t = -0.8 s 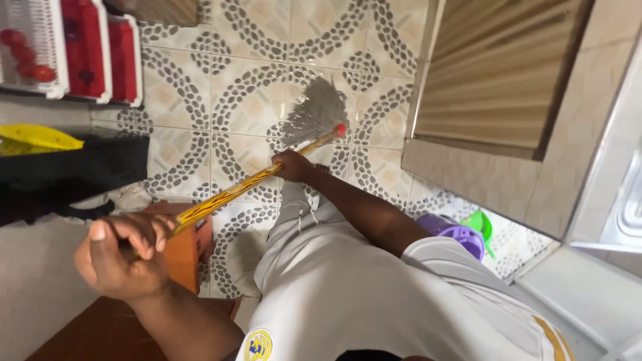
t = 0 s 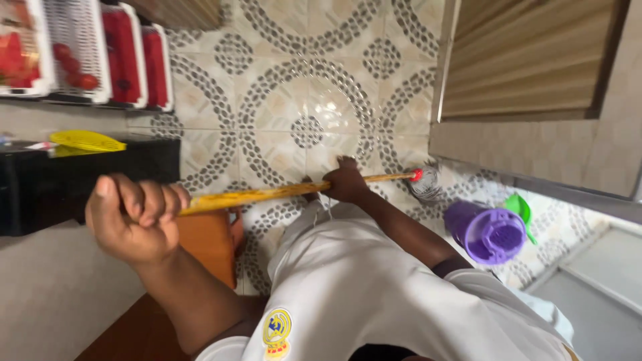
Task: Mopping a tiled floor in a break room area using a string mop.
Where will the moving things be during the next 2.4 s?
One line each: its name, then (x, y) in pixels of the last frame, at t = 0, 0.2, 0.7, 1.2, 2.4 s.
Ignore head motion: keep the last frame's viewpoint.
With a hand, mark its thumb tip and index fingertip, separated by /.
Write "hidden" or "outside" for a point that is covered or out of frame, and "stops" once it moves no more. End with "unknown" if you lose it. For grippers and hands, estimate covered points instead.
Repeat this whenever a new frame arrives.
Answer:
string mop with yellow handle: (313, 187) (274, 197) (214, 218) (217, 219) (223, 231)
left hand: (105, 179)/(134, 211) (104, 241)/(132, 271) (89, 297)/(118, 314) (112, 341)/(111, 337) (102, 355)/(152, 334)
right hand: (318, 191)/(323, 179) (294, 189)/(291, 180) (242, 201)/(241, 191) (252, 193)/(254, 191) (246, 203)/(243, 199)

